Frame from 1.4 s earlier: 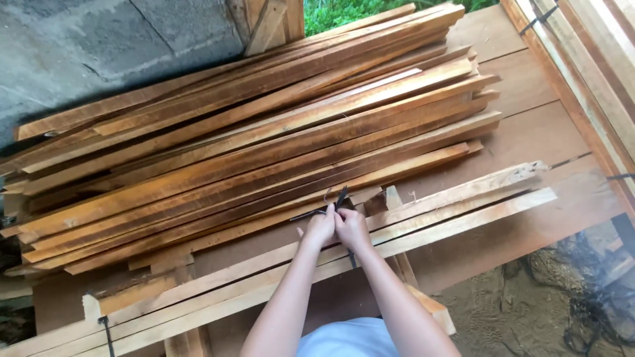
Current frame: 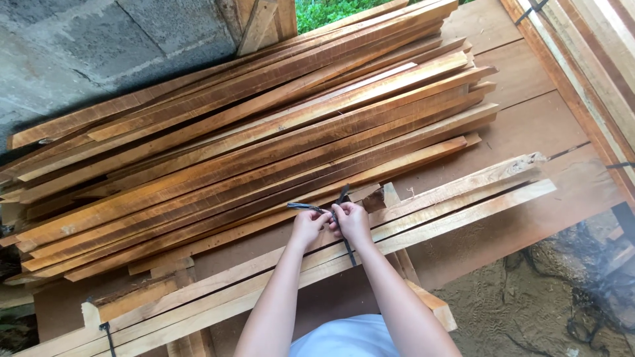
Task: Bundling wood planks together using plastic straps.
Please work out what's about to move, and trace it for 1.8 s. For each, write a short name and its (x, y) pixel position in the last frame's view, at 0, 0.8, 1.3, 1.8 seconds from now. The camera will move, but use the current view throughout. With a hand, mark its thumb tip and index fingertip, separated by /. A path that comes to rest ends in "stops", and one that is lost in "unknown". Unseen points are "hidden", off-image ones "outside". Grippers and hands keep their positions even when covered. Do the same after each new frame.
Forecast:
black plastic strap: (332, 211) (330, 219) (331, 230) (333, 221)
right hand: (335, 206)/(332, 212) (335, 232)/(337, 239) (335, 240)/(328, 243) (332, 222)/(329, 218)

